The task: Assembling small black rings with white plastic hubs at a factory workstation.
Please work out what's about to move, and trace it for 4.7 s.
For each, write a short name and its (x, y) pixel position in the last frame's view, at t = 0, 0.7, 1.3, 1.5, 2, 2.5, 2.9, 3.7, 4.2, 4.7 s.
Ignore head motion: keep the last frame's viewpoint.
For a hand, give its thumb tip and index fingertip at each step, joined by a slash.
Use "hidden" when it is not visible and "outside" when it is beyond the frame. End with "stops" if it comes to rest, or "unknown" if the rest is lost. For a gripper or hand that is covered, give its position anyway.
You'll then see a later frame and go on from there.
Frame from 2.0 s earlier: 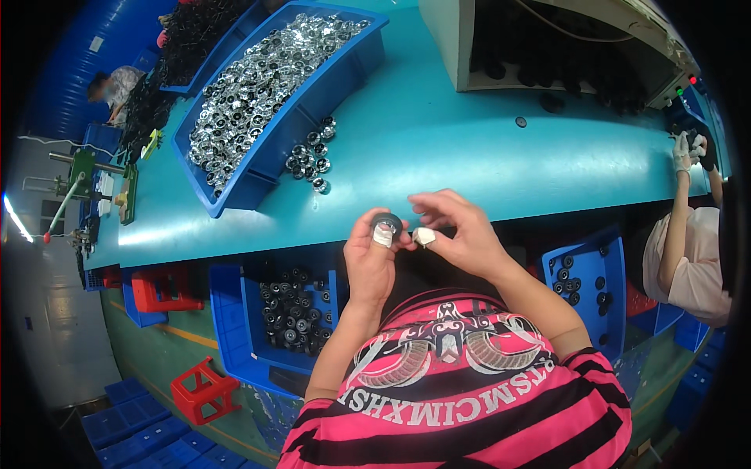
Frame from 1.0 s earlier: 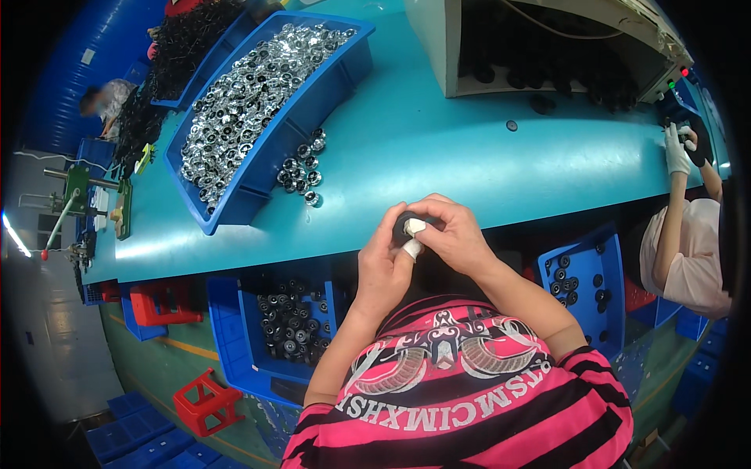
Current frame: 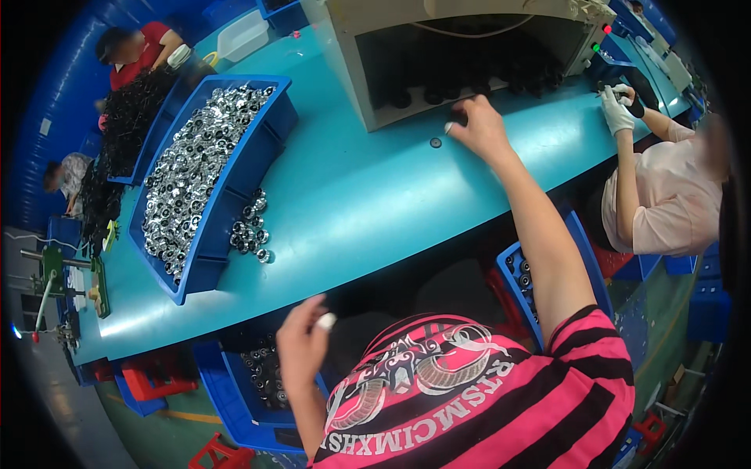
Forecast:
black rubber ring: (459, 116) (314, 292) (304, 294) (311, 296) (332, 282) (338, 282) (343, 278) (336, 280) (335, 286) (345, 276)
chrome wheel hub: hidden hidden (279, 227) (314, 230) (365, 260) (358, 273) (357, 280) (352, 284) (351, 279) (351, 273)
left hand: (312, 323)/(297, 301) (293, 288)/(318, 260) (291, 293)/(306, 265) (336, 294)/(308, 273) (348, 288)/(332, 266) (333, 289)/(344, 262) (342, 287)/(344, 260) (344, 283)/(343, 266) (340, 283)/(339, 265) (351, 278)/(343, 254)
right hand: (449, 131)/(456, 111) (287, 231)/(272, 215) (284, 235)/(275, 223) (316, 237)/(308, 225) (369, 273)/(357, 254) (364, 285)/(353, 265) (372, 280)/(353, 269) (361, 284)/(347, 275) (356, 291)/(343, 276) (366, 276)/(353, 261)

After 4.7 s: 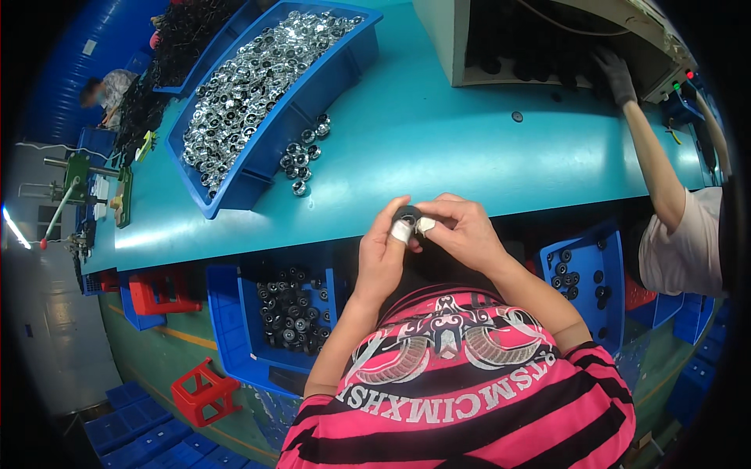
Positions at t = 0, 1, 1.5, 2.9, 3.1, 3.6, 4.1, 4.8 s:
black rubber ring: (407, 220) (408, 212) (290, 301) hidden hidden hidden hidden hidden
black rubber ring: hidden hidden hidden hidden hidden (506, 73) (459, 124) (477, 114)
left hand: (406, 226)/(403, 199) (417, 228)/(402, 192) (296, 311)/(278, 286) (383, 198)/(387, 190) (371, 193)/(372, 181) (351, 165)/(316, 139) (300, 120)/(274, 90) (260, 85)/(238, 78)
right hand: (423, 228)/(413, 210) (428, 212)/(412, 202) (466, 184)/(456, 169) (439, 19)/(437, 8) (450, 35)/(447, 22) (498, 79)/(495, 64) (473, 133)/(464, 115) (326, 75)/(303, 39)

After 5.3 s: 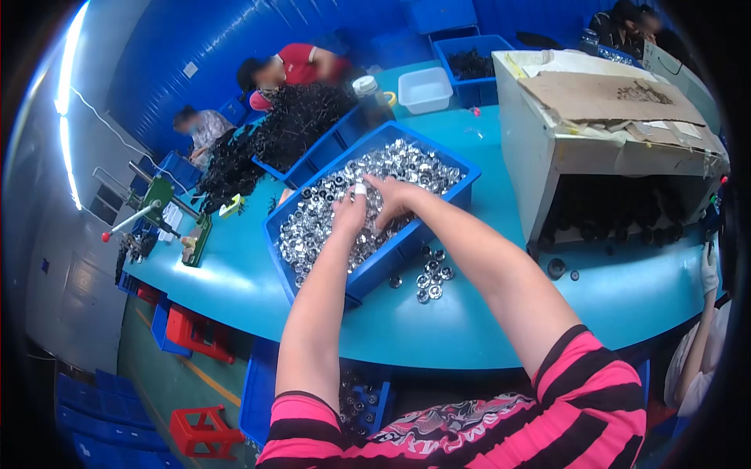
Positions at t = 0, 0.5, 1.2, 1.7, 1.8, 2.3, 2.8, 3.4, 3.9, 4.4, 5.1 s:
black rubber ring: (556, 267) (556, 267) (556, 267) (556, 267) (556, 267) (556, 267) (556, 267) (556, 267) (556, 267) (531, 315) (488, 343)
handful of chrome hubs: (371, 204) (368, 189) (483, 227) (463, 253) (471, 258) stops
left hand: (358, 190)/(348, 190) (353, 169)/(354, 180) (471, 204)/(461, 210) (460, 265)/(451, 234) (459, 269)/(454, 238) (327, 365)/(330, 357) (371, 367)/(362, 359) (385, 363)/(381, 354) (441, 320)/(442, 305) (508, 338)/(514, 317) (486, 351)/(492, 330)
right hand: (381, 233)/(365, 176) (372, 213)/(353, 166) (482, 267)/(474, 197) (470, 280)/(467, 234) (478, 279)/(471, 235) (507, 275)/(499, 250) (506, 245)/(501, 226) (481, 205)/(480, 196) (570, 282)/(574, 258) (537, 332)/(544, 293) (537, 262)/(525, 245)

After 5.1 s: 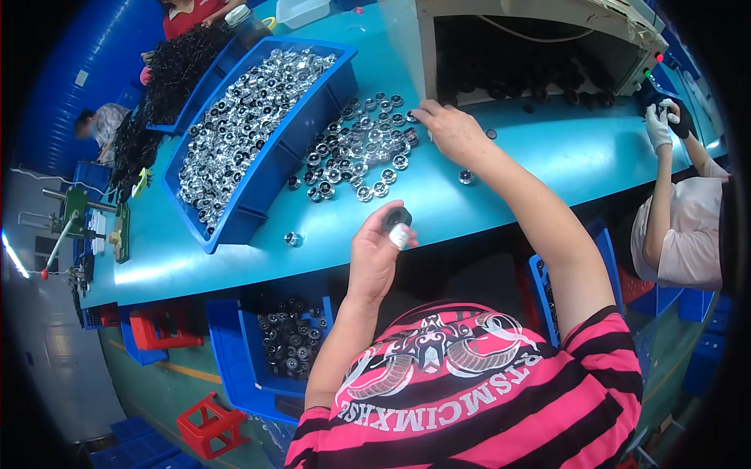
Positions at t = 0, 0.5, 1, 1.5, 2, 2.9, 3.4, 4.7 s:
black rubber ring: hidden (440, 151) (420, 146) (420, 146) (420, 146) (420, 146) (420, 146) (371, 232)
chrome wheel hub: (466, 177) (465, 177) (463, 177) (415, 219) (417, 227) (407, 223) (401, 221) hidden
left hand: (395, 226)/(399, 204) (367, 214)/(396, 201) (365, 217)/(383, 197) (385, 222)/(400, 202) (408, 231)/(407, 210) (393, 223)/(391, 205) (408, 237)/(391, 201) (360, 242)/(364, 212)
right hand: (437, 131)/(419, 116) (439, 164)/(427, 142) (461, 179)/(455, 153) (419, 234)/(416, 208) (425, 236)/(416, 218) (408, 241)/(396, 216) (418, 224)/(402, 207) (402, 200)/(387, 171)

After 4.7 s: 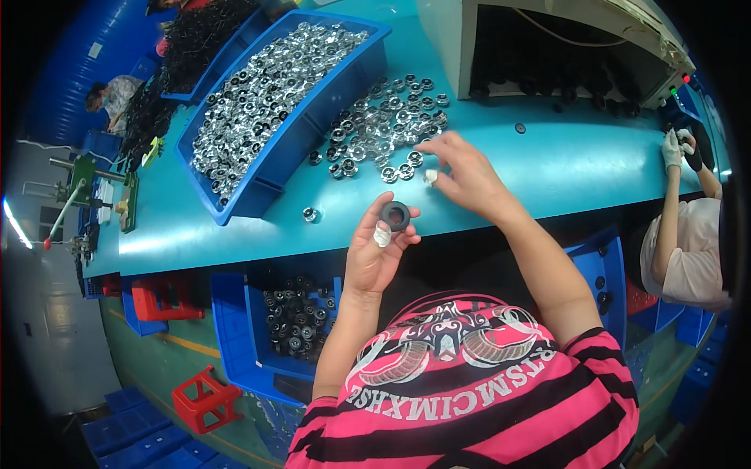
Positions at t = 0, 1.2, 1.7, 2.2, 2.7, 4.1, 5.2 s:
chrome wheel hub: (415, 158) (428, 159) (439, 204) (431, 217) (429, 219) (422, 223) (427, 215)
left hand: (385, 225)/(389, 194) (377, 225)/(388, 193) (411, 230)/(390, 202) (420, 231)/(399, 204) (410, 234)/(396, 202) (413, 236)/(394, 204) (416, 239)/(400, 205)
right hand: (429, 185)/(416, 154) (433, 175)/(431, 156) (440, 219)/(438, 196) (430, 231)/(429, 211) (426, 233)/(424, 214) (422, 236)/(418, 217) (428, 227)/(421, 208)

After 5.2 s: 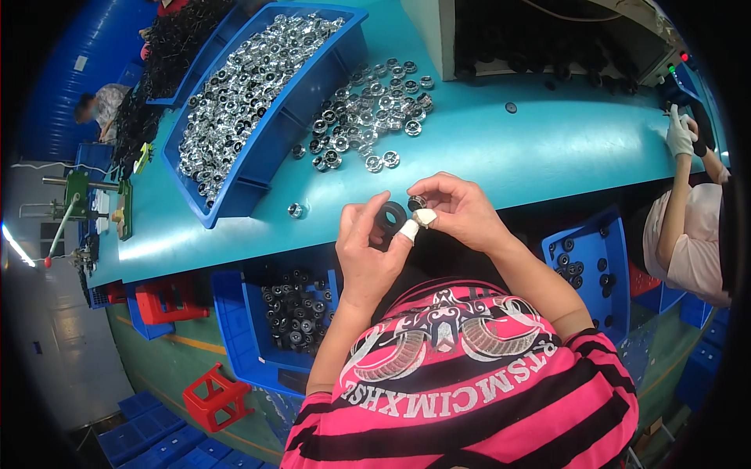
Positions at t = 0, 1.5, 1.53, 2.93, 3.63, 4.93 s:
black rubber ring: (391, 218) (395, 214) (395, 214) (407, 210) (410, 212) (398, 209)
chrome wheel hub: (417, 204) (419, 206) (418, 207) (419, 210) (421, 216) (400, 210)
left hand: (406, 229)/(388, 196) (395, 235)/(389, 194) (395, 235)/(389, 194) (415, 230)/(402, 190) (410, 230)/(410, 193) (395, 212)/(396, 187)
right hand: (419, 217)/(410, 197) (424, 224)/(414, 195) (424, 224)/(414, 196) (430, 222)/(424, 207) (430, 225)/(423, 209) (413, 224)/(399, 200)

